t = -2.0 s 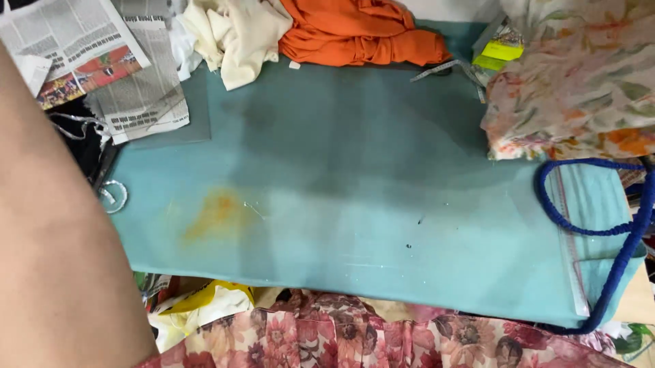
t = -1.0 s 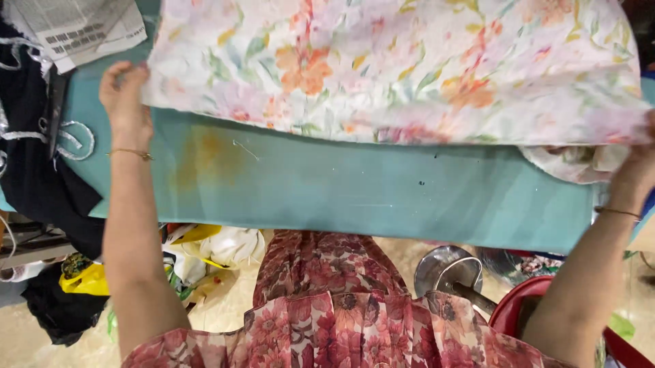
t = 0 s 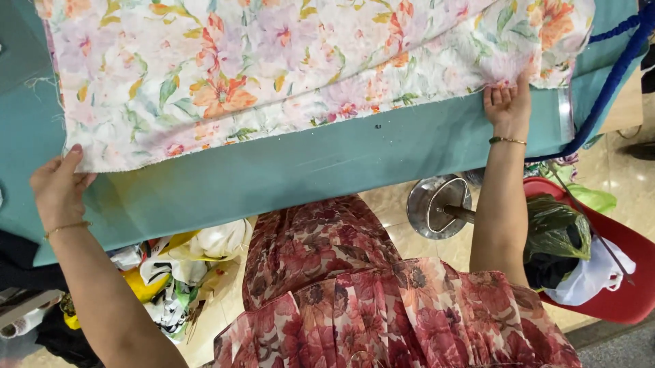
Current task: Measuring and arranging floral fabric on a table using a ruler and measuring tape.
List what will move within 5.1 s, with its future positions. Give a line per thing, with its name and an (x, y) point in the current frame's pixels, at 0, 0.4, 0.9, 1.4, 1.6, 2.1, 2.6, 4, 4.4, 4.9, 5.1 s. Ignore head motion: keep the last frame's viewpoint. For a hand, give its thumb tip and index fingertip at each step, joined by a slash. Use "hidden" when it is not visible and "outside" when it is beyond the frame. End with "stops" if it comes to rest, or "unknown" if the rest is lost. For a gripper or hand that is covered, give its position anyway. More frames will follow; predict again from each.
white floral fabric: (312, 61) (329, 64) (319, 82) (307, 79) (316, 83) (324, 89) (311, 89) (310, 84) (311, 89) (315, 94) (306, 96)
left hand: (77, 148)/(80, 152) (89, 145)/(92, 146) (90, 189)/(93, 189) (104, 211)/(107, 210) (115, 211)/(114, 212) (108, 213)/(100, 217) (40, 211)/(44, 209) (85, 183)/(85, 189) (82, 198)/(83, 204) (99, 212)/(93, 217) (101, 218)/(92, 221)
right hand: (527, 69)/(512, 74) (549, 55)/(546, 58) (559, 96)/(562, 99) (554, 110)/(567, 111) (551, 124)/(567, 115) (557, 123)/(568, 128) (616, 89)/(598, 77) (566, 81)/(570, 86) (563, 91)/(572, 96) (558, 107)/(566, 111) (544, 110)/(561, 101)

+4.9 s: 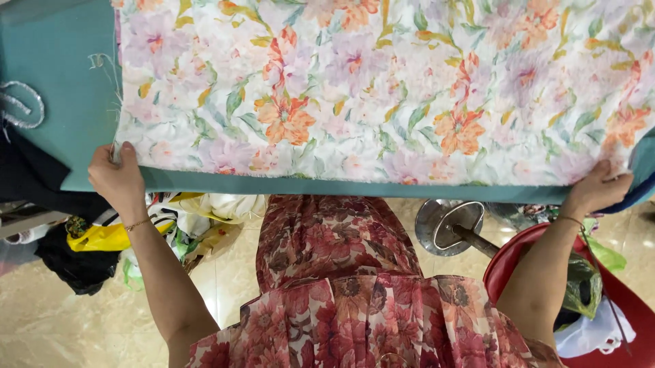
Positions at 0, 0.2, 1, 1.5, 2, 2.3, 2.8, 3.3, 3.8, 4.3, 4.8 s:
white floral fabric: (379, 87) (372, 85) outside stops
left hand: (128, 149)/(119, 152) (129, 155)/(118, 155) (276, 91)/(272, 79) (271, 77)/(255, 54) (177, 51)/(146, 31) outside outside outside outside unknown
right hand: (603, 162)/(610, 168) (589, 162)/(609, 157) (355, 71)/(356, 52) (359, 84)/(365, 58) (333, 83)/(336, 62) (326, 78)/(329, 56) (319, 74)/(320, 52) (311, 68)/(312, 46) (323, 70)/(324, 52) (326, 72)/(328, 53) (319, 68)/(322, 42)

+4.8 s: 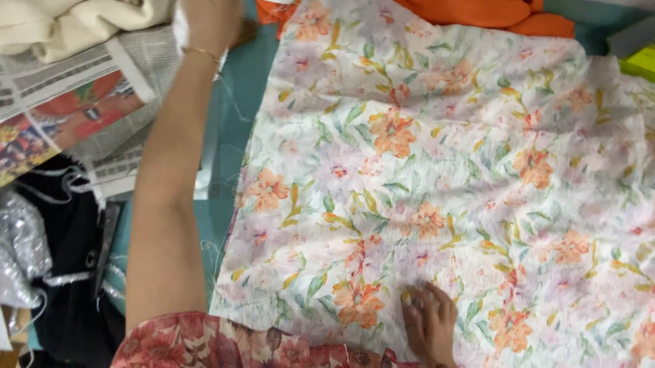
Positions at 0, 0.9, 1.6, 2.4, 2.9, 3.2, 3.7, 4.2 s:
white floral fabric: (445, 184) (424, 191) (434, 209) (462, 271) (520, 280) (610, 334) stops
white cloth: (186, 40) (166, 45) (166, 45) hidden hidden hidden hidden hidden

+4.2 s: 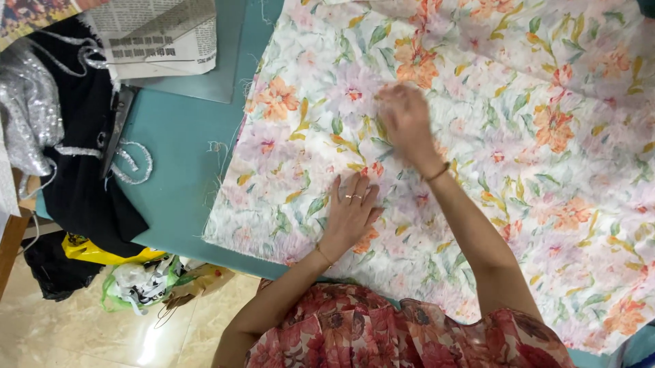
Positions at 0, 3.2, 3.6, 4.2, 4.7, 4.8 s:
white floral fabric: (455, 153) hidden (432, 147) (432, 147) (371, 158) (362, 159)
left hand: (379, 211)/(373, 188) (241, 205)/(210, 188) (241, 203)/(210, 188) (304, 211)/(291, 180) (190, 184)/(169, 180) (187, 184)/(173, 193)

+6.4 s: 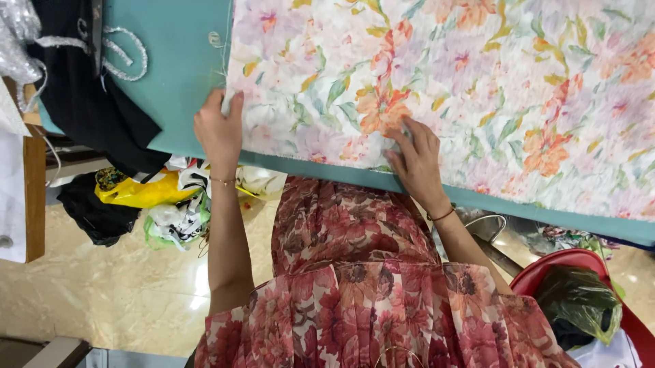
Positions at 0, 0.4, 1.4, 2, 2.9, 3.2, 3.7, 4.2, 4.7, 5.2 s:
white floral fabric: (450, 87) (450, 88) (482, 80) stops
left hand: (237, 94)/(226, 96) (240, 90)/(235, 94) (335, 49)/(316, 6) (347, 36)/outside (327, 132)/(313, 101) (450, 154)/(463, 119) (464, 105)/(470, 69) (462, 105)/(476, 73) (443, 141)/(447, 106) (445, 163)/(447, 125)
right hand: (387, 153)/(392, 133) (391, 156)/(396, 134) (388, 153)/(394, 132) (391, 124)/(397, 99) (535, 145)/(557, 128) (525, 162)/(526, 150) (534, 88)/(533, 71) (473, 124)/(481, 107) (570, 178)/(604, 171) (478, 166)/(490, 145)

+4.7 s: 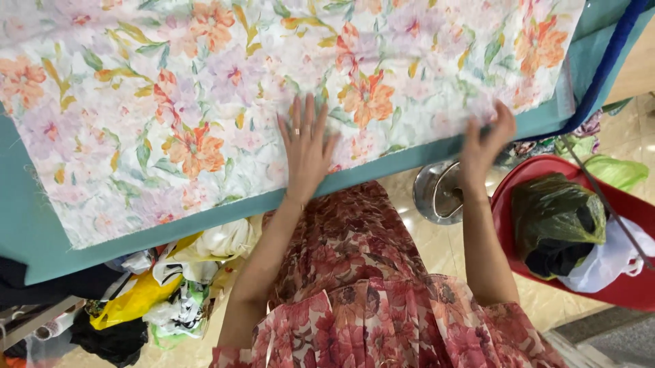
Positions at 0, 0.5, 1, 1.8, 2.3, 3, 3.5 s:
white floral fabric: (281, 92) (281, 92) (281, 92) (265, 68) (301, 48) (287, 66) (291, 55)
left hand: (339, 133)/(324, 101) (350, 151)/(332, 119) (355, 149)/(336, 118) (414, 178)/(410, 135) (440, 116)/(437, 99) (476, 103)/(479, 101) (462, 106)/(469, 98)
right hand: (469, 120)/(491, 102) (378, 143)/(379, 121) (358, 98)/(359, 74) (491, 133)/(496, 137) (452, 121)/(457, 115) (421, 91)/(411, 80) (439, 82)/(434, 66)

